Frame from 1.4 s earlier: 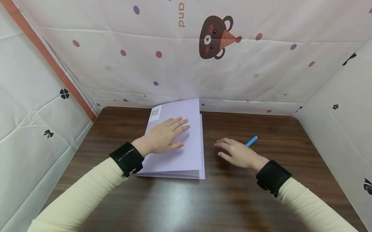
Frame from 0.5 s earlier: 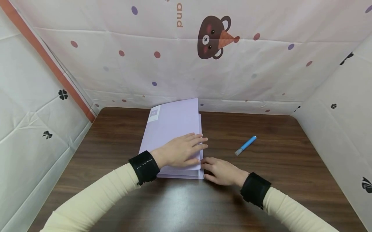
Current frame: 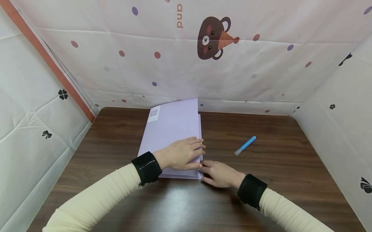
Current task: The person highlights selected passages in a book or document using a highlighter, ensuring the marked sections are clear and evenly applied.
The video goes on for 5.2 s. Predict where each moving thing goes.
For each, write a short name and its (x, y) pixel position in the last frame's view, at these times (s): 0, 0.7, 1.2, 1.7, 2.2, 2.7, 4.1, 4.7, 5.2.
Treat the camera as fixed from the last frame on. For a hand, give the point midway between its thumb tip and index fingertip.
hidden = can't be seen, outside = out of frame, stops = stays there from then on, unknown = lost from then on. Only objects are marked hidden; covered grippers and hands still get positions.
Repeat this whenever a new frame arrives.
lavender folder with clipped document: (173, 139) (174, 138) (177, 139) (182, 141) (184, 142) (185, 143) (185, 142) (181, 141) (178, 141)
left hand: (204, 161) (199, 157) (200, 154) (199, 150) (195, 145) (183, 141) (150, 133) (137, 133) (129, 139)
right hand: (200, 176) (200, 175) (206, 175) (212, 174) (219, 172) (223, 172) (233, 173) stops

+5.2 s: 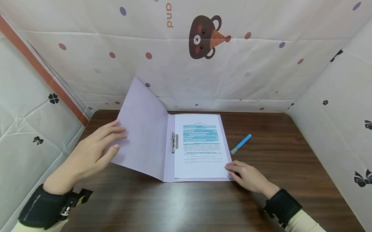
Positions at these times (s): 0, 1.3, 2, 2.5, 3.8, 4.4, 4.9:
left hand: (122, 142) (123, 155) (139, 160) (143, 162) (143, 166) (142, 164) (144, 162)
right hand: (229, 173) (229, 172) (228, 173) (228, 173) (229, 173) (229, 172) (233, 165)

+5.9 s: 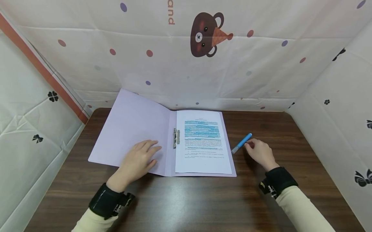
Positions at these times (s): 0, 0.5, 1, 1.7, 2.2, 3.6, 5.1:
blue highlighter: (242, 142) (243, 142) (241, 141) (238, 141) (238, 140) (222, 134) (204, 137)
clear highlighter cap: (235, 150) (235, 150) (234, 149) (236, 151) (238, 151) (219, 149) (195, 148)
left hand: (159, 155) (173, 155) (184, 156) (192, 153) (194, 154) (198, 154) (199, 149)
right hand: (250, 145) (251, 144) (247, 140) (244, 136) (243, 136) (226, 130) (209, 137)

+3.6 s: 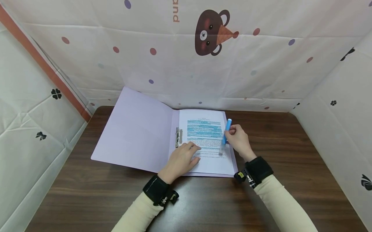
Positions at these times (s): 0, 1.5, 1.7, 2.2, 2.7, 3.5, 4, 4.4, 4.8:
blue highlighter: (226, 134) (208, 138) (208, 138) (210, 140) (214, 143) stops
clear highlighter cap: (222, 150) (198, 149) (198, 149) (197, 149) (197, 148) hidden hidden hidden hidden
right hand: (230, 130) (212, 137) (212, 139) (208, 142) (210, 143) (206, 144) stops

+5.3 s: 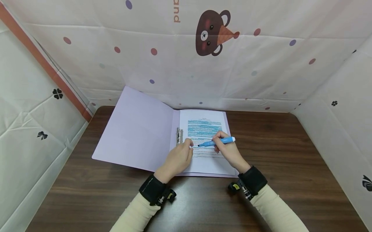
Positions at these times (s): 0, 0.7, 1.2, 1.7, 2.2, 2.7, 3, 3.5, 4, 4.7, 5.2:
blue highlighter: (217, 142) (220, 140) (224, 137) (227, 134) (230, 133) stops
left hand: (193, 148) (195, 163) (197, 172) (198, 181) (199, 182) (200, 183) (200, 183) (199, 181) (198, 181) (200, 179) (198, 173)
right hand: (215, 141) (216, 137) (220, 133) (224, 129) (227, 128) stops

